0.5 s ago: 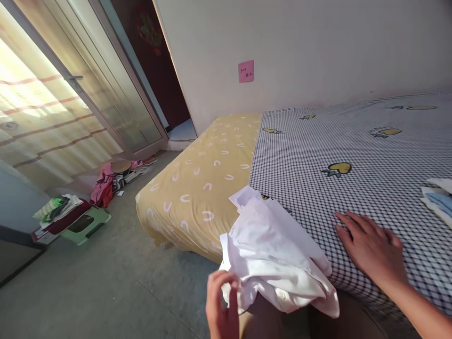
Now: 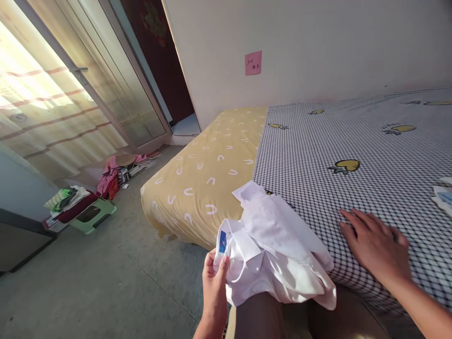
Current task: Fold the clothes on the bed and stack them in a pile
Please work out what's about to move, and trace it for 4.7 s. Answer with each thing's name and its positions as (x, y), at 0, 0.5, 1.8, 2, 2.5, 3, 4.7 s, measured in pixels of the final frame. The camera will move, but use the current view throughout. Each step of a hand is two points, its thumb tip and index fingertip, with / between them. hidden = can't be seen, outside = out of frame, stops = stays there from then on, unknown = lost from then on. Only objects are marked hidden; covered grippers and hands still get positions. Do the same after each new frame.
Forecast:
white collared shirt: (272, 250) (279, 250) (274, 245) (273, 246) (274, 255) (329, 241) hidden
left hand: (227, 257)/(223, 260) (252, 258)/(253, 244) (267, 250)/(281, 250) (267, 250)/(286, 255) (318, 336)/outside (297, 298)/(323, 299) unknown
right hand: (345, 221)/(342, 211) (346, 221)/(343, 211) (359, 272)/(344, 253) (321, 310)/(316, 279) unknown

